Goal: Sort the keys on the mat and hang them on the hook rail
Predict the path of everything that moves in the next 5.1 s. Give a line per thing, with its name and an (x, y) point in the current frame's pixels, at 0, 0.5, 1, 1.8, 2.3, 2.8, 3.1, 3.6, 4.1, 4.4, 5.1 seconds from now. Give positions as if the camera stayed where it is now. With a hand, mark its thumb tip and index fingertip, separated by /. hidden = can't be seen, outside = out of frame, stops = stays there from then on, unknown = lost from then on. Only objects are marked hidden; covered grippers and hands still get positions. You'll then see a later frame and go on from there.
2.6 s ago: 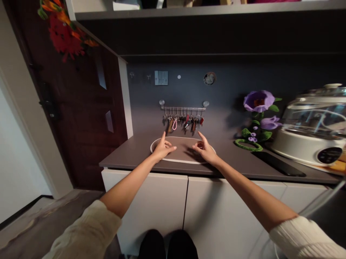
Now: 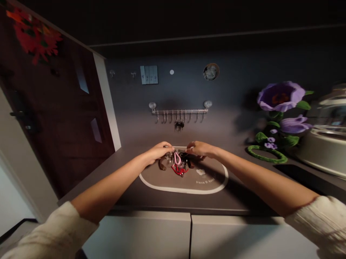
left hand: (176, 148)/(173, 148) (180, 163)/(178, 153) unknown

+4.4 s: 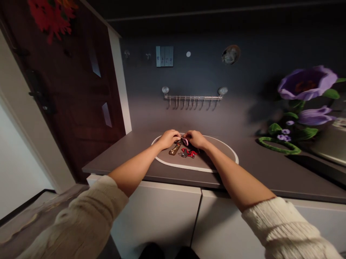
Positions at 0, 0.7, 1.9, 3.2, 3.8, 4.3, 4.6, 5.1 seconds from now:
small bunch of silver keys: hidden (178, 135) (175, 122) (170, 114) stops
left hand: (180, 138)/(181, 140) (179, 129)/(178, 129) (167, 122)/(169, 125) (163, 124)/(165, 128) (168, 127)/(170, 129) (175, 138)/(177, 139) (176, 142)/(177, 141) (175, 141)/(175, 143)
right hand: (186, 139)/(183, 139) (185, 135)/(182, 135) (177, 118)/(178, 120) (173, 107)/(172, 108) (176, 116)/(176, 115) (183, 130)/(182, 130) (183, 135)/(181, 136) (181, 136)/(179, 136)

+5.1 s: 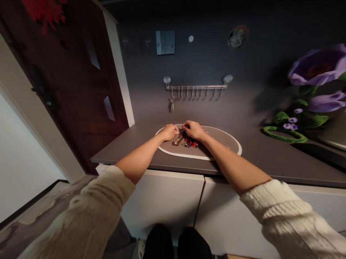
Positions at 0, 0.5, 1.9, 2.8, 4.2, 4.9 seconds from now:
keys with brown strap keychain: (177, 140) (176, 136) (180, 131) (182, 130) (183, 118) (177, 106)
left hand: (178, 132)/(178, 134) (175, 126)/(175, 127) (182, 124)/(180, 125) (179, 121)/(180, 122) (174, 116)/(175, 119) (173, 117)/(174, 121)
right hand: (184, 127)/(182, 127) (184, 127)/(182, 127) (184, 119)/(183, 120) (183, 119)/(181, 120) (182, 108)/(183, 109) (180, 96)/(180, 97)

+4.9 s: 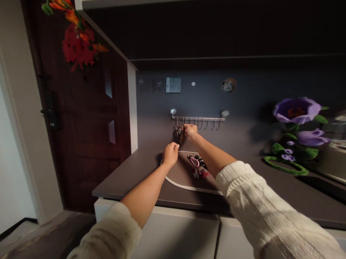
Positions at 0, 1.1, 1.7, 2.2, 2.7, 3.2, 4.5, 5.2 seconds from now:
keys with pink loop keychain: (195, 163) (195, 163) (195, 163) (195, 163) (191, 163) (192, 162) (193, 159) (191, 150)
left hand: (178, 145)/(178, 148) (177, 146)/(177, 148) (184, 152)/(186, 153) (191, 153)/(191, 154) (187, 155)/(187, 155) (186, 149)/(187, 150) (192, 145)/(191, 146) (185, 140)/(186, 143)
right hand: (183, 125)/(183, 126) (185, 134)/(186, 134) (197, 151)/(196, 149) (197, 155)/(195, 154) (197, 155)/(194, 154) (197, 154)/(194, 153) (195, 146)/(195, 147) (194, 138)/(196, 140)

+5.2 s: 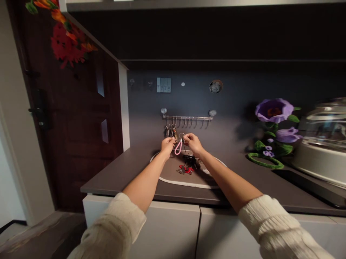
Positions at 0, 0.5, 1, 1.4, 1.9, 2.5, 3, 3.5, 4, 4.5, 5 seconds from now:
keys with pink loop keychain: (178, 147) (175, 133) (173, 132) (174, 134) stops
left hand: (174, 138)/(176, 141) (167, 137)/(169, 141) (166, 137)/(168, 141) (165, 138)/(168, 141) (167, 139)/(170, 141) (176, 143)/(177, 145) (179, 153)/(181, 151) (180, 156)/(181, 156) (180, 151)/(181, 152) (180, 147)/(180, 147) (181, 148)/(182, 148)
right hand: (183, 136)/(184, 138) (180, 124)/(180, 125) (178, 124)/(178, 125) (178, 128)/(178, 128) (178, 130)/(178, 131) (183, 133)/(183, 132) (186, 150)/(186, 149) (188, 154)/(187, 154) (188, 154)/(185, 154) (185, 150)/(184, 149) (183, 149)/(184, 150)

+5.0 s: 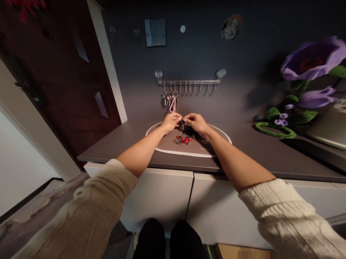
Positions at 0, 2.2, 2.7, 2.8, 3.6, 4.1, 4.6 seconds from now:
small bunch of black-headed keys: (183, 123) (181, 96) (181, 98) stops
left hand: (181, 118)/(182, 119) (177, 114)/(179, 117) (176, 114)/(179, 117) (176, 114)/(179, 117) (181, 118)/(182, 120) (182, 123)/(184, 123) (182, 125)/(182, 125)
right hand: (183, 119)/(184, 121) (184, 91)/(181, 92) (185, 94)/(183, 96) (185, 95)/(183, 96) (190, 101)/(189, 103) (188, 121)/(188, 122) (187, 138)/(185, 138)

